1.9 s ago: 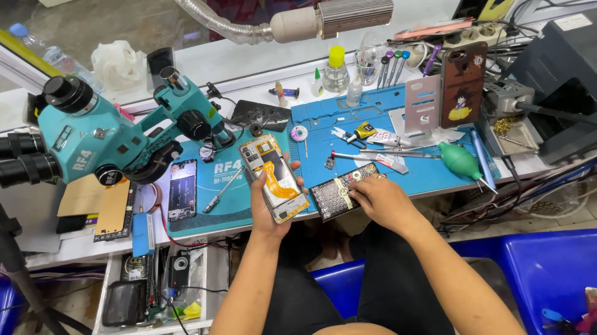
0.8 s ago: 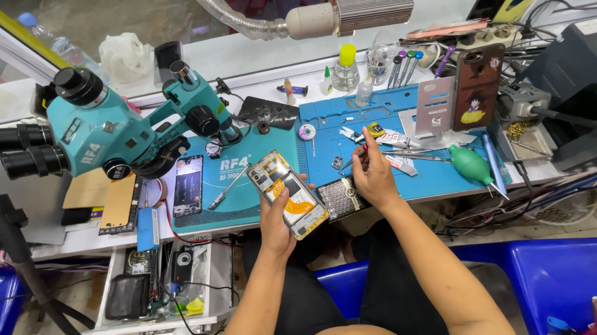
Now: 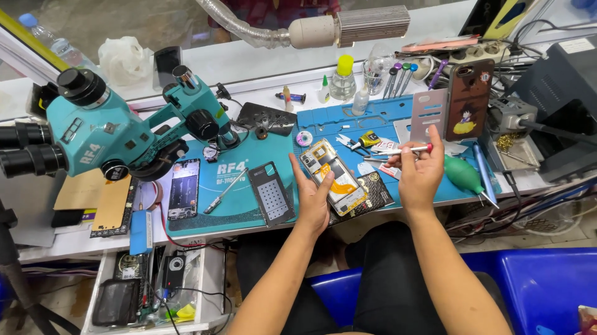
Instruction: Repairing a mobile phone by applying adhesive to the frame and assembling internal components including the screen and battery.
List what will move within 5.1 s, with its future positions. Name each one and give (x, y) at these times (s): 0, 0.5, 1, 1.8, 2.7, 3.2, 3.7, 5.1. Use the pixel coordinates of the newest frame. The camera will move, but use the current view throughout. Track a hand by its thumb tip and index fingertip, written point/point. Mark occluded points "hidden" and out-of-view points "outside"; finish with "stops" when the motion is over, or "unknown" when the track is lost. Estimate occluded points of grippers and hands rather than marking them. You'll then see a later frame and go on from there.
opened phone with orange flex cable: (332, 178) (339, 178) (340, 178) (340, 178) (346, 181) (344, 181) (343, 181) (334, 181)
silver screwdriver with red cap: (401, 151) (385, 158) (375, 162) (377, 162) (378, 155) (376, 158) (366, 160) (390, 160)
left hand: (335, 174)/(291, 153) (336, 171)/(343, 164) (338, 171)/(342, 172) (345, 176)/(346, 174) (351, 187)/(311, 147) (349, 187)/(309, 148) (349, 185)/(334, 157) (342, 179)/(327, 157)
right hand: (408, 150)/(432, 129) (389, 157)/(412, 133) (379, 161)/(397, 134) (377, 158)/(392, 137) (368, 156)/(378, 135) (375, 159)/(382, 137) (366, 164)/(366, 141) (395, 156)/(414, 146)

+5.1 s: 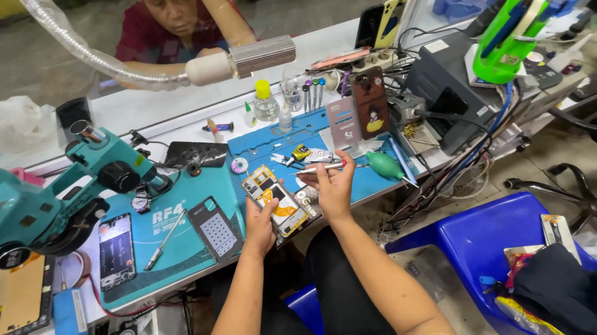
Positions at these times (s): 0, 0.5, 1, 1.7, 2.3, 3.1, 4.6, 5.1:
opened phone with orange flex cable: (274, 201) (247, 207) (215, 231) (283, 194) (285, 195) (284, 197) (294, 203) (299, 208)
silver screwdriver with red cap: (320, 168) (310, 189) (280, 173) (321, 165) (311, 179) (314, 181) (294, 171) (291, 169)
left hand: (281, 197)/(263, 180) (249, 202)/(225, 191) (204, 228)/(191, 210) (271, 188)/(271, 179) (281, 186)/(283, 184) (278, 186)/(282, 185) (300, 204)/(260, 173) (297, 203)/(258, 171)
right hand: (322, 165)/(338, 152) (302, 187)/(316, 179) (278, 169)/(286, 168) (324, 159)/(336, 158) (312, 173)/(324, 171) (311, 176)/(322, 174) (288, 173)/(295, 160) (283, 171)/(273, 154)

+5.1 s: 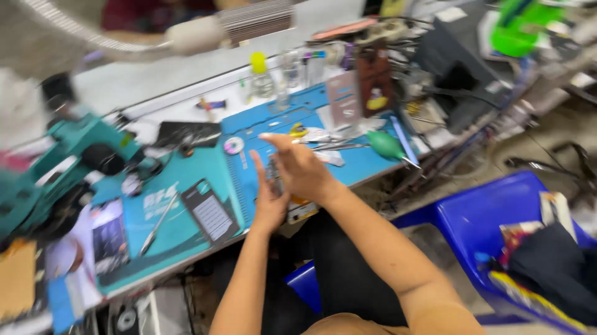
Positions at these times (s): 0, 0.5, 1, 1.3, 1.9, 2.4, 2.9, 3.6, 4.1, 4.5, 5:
opened phone with orange flex cable: (293, 191) (296, 190) (293, 188) (294, 189) (286, 184) (211, 192) (224, 201) (275, 182) (277, 184) (281, 186) (283, 188)
silver screwdriver with red cap: (283, 151) (280, 148) (277, 146) (278, 149) (319, 164) (309, 162) (283, 145) (312, 155) (305, 165) stops
left hand: (292, 185)/(250, 153) (297, 187)/(252, 151) (294, 186)/(246, 150) (293, 187)/(249, 151) (287, 185)/(236, 161) (204, 190)/(155, 187) (222, 196)/(166, 188) (268, 174)/(269, 163) (273, 176)/(277, 174) (287, 182)/(285, 179) (289, 191)/(242, 158)
right hand: (275, 153)/(264, 135) (283, 145)/(283, 123) (278, 142)/(266, 120) (277, 145)/(265, 122) (325, 160)/(337, 155) (310, 157)/(323, 153) (283, 142)/(290, 140) (315, 148)/(328, 145) (305, 160)/(317, 156) (300, 165)/(313, 158) (294, 165)/(306, 162)

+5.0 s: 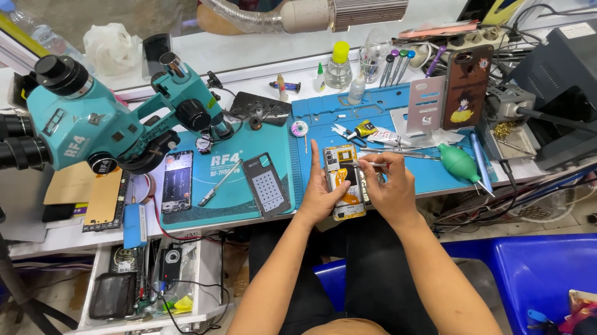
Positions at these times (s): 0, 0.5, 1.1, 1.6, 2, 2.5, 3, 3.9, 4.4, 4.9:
opened phone with orange flex cable: (344, 181) (345, 184) (346, 186) (342, 182) (343, 183) (342, 183) (323, 173) (333, 177) stops
silver screwdriver with red cap: (371, 164) (353, 171) (332, 162) (340, 159) (338, 159) (365, 145) (389, 133) (382, 147) (379, 158) (375, 167)
left hand: (349, 186)/(312, 143) (348, 186)/(308, 144) (336, 177)/(304, 143) (335, 177)/(301, 142) (337, 177)/(302, 141) (337, 178)/(302, 146) (315, 170)/(282, 154) (324, 175)/(296, 142) (335, 177)/(342, 167) (346, 179)/(345, 172)
right hand: (363, 162)/(377, 162) (343, 172)/(353, 171) (329, 155)/(321, 144) (333, 160)/(333, 149) (334, 159)/(324, 141) (326, 167)/(320, 148) (398, 131)/(410, 133) (384, 142)/(396, 144) (383, 153)/(397, 156) (379, 162)/(394, 162)

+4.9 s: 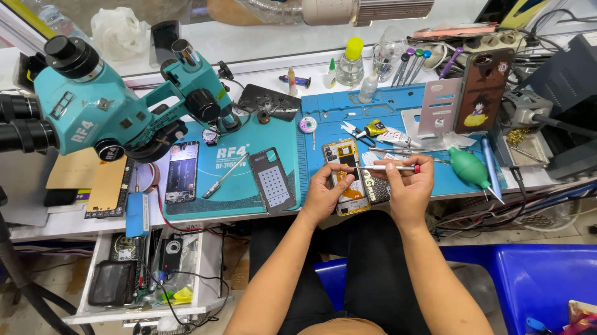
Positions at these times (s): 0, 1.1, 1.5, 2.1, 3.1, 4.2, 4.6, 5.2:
silver screwdriver with red cap: (387, 167) (389, 173) (389, 174) (393, 174) (386, 180) (376, 170) (366, 169) (378, 168)
left hand: (357, 178)/(355, 171) (352, 176)/(354, 173) (352, 177)/(355, 174) (354, 178)/(357, 176) (362, 199)/(319, 138) (355, 193)/(333, 144) stops
right hand: (392, 163)/(407, 163) (391, 170)/(407, 169) (388, 169)/(405, 166) (391, 173)/(409, 163) (391, 174)/(405, 167) (373, 170)/(384, 182) (359, 170)/(369, 180) (377, 169)/(386, 178)

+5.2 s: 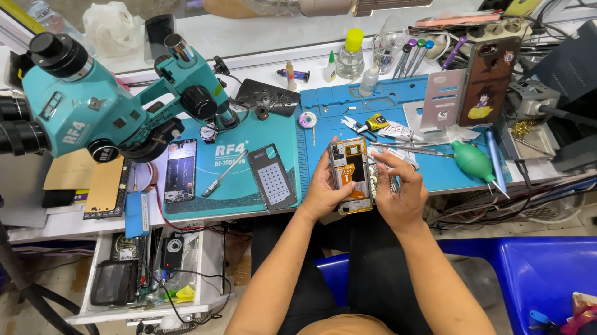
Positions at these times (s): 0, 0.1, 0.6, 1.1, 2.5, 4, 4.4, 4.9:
opened phone with orange flex cable: (351, 176) (351, 176) (353, 177) (350, 174) (319, 183) (286, 213) (277, 212) (312, 204)
silver screwdriver with red cap: (378, 163) (378, 163) (367, 163) (382, 161) (345, 149) (330, 146) stops
left hand: (356, 188)/(335, 138) (357, 188)/(335, 138) (357, 184)/(336, 135) (355, 184)/(331, 137) (309, 183)/(302, 160) (265, 208)/(286, 182) (261, 207)/(277, 186) (307, 195)/(309, 181)
right hand: (377, 164)/(387, 173) (377, 164)/(387, 173) (362, 166)/(370, 174) (378, 161)/(390, 163) (354, 143)/(351, 147) (336, 197)/(334, 193) (334, 161)/(340, 151) (354, 159)/(352, 148)

